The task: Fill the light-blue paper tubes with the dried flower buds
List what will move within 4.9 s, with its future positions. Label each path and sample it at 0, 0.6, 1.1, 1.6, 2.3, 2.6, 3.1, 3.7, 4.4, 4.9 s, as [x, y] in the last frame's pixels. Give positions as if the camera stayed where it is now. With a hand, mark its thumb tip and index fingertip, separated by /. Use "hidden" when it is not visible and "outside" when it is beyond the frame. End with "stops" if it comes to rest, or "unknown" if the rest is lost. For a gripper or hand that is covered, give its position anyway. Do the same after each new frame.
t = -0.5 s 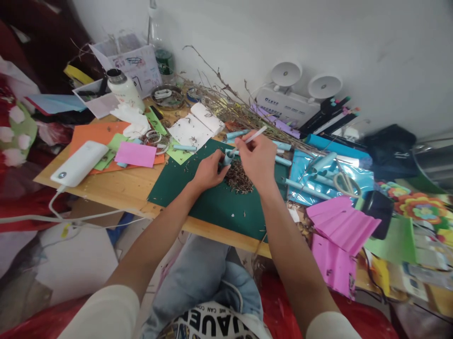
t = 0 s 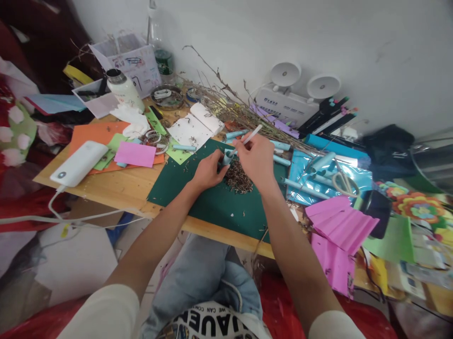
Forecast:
thin white stick: [251, 135] [282, 138] [271, 212] [260, 211] stops
right hand: [235, 139]/[237, 147] [252, 132]/[249, 139] [267, 201]/[259, 194] [254, 180]/[250, 169] [249, 175]/[246, 171] [247, 173]/[246, 170] [251, 170]/[246, 170] [246, 179]/[244, 179] [249, 173]/[252, 163] [247, 177]/[248, 175]

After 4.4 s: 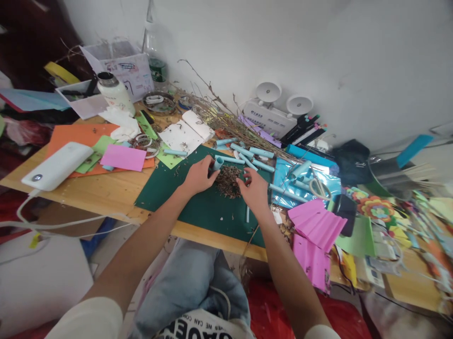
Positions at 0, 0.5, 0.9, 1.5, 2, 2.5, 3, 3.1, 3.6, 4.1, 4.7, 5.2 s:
right hand: [238, 179]/[240, 169] [236, 182]/[237, 181] [246, 172]/[243, 172] [246, 170]/[240, 168] [240, 172]/[236, 169] [234, 158]/[229, 155] [223, 159]/[219, 160] [225, 157]/[221, 157] [235, 177]/[233, 169] [239, 174]/[235, 174] [241, 172]/[239, 169] [218, 159]/[217, 162]

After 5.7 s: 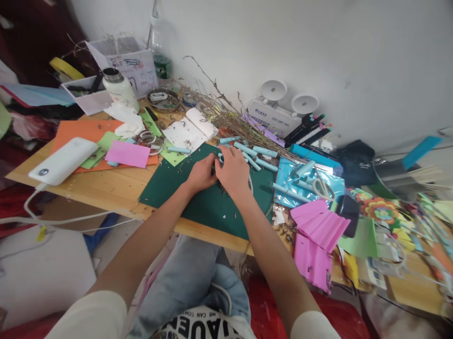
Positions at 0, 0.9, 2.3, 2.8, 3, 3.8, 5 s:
right hand: [219, 159]/[217, 148] [238, 180]/[235, 176] [241, 173]/[238, 174] [243, 178]/[237, 176] [246, 174]/[240, 172] [245, 174]/[244, 171] [242, 173]/[240, 169]

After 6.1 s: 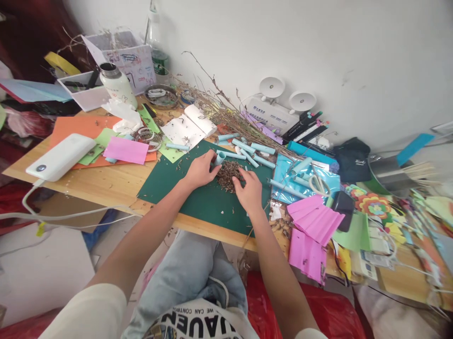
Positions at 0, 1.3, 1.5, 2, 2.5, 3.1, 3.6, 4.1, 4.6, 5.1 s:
wide light-blue paper tube: [219, 159] [203, 157] [211, 159] [215, 161] [208, 161] [213, 164] stops
thin white stick: [248, 214] [248, 214] [248, 214] [248, 214] [237, 209] hidden hidden hidden [255, 207] hidden
left hand: [219, 167]/[216, 162] [205, 152]/[205, 157] [213, 156]/[212, 160] [218, 156]/[214, 162] [211, 167]/[206, 160] [214, 171]/[213, 164] stops
right hand: [235, 176]/[237, 168] [236, 176]/[234, 170] [225, 176]/[223, 167] [223, 173]/[221, 169] [238, 196]/[240, 194] [251, 187]/[250, 181] [241, 179]/[236, 175] [244, 177]/[239, 175] [241, 159]/[239, 159] [219, 162]/[214, 161]

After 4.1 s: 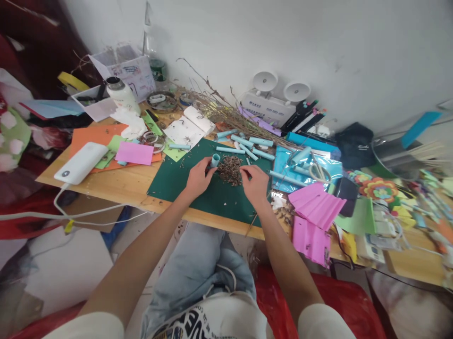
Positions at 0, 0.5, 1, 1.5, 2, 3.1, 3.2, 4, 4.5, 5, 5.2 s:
right hand: [244, 169]/[239, 168] [238, 151]/[236, 152] [218, 157]/[214, 156] [228, 168]/[225, 160] [238, 163]/[236, 161] [234, 169]/[233, 164] [236, 170]/[231, 169] [239, 171]/[234, 170] [230, 171]/[226, 168] [243, 166]/[234, 167] [238, 168]/[232, 166]

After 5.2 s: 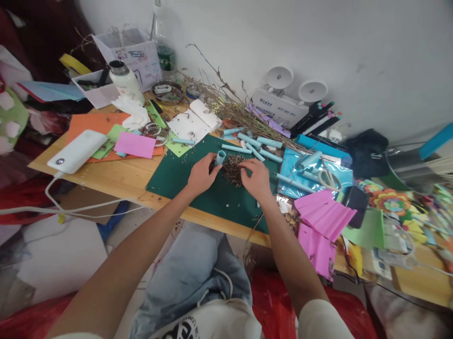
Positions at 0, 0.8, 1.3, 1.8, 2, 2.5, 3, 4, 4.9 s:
right hand: [243, 168]/[236, 166] [248, 167]/[240, 167] [245, 169]/[238, 169] [249, 169]/[241, 163] [242, 171]/[241, 166] [249, 170]/[240, 168] [247, 171]/[240, 169] [251, 165]/[243, 158] [228, 152]/[221, 151]

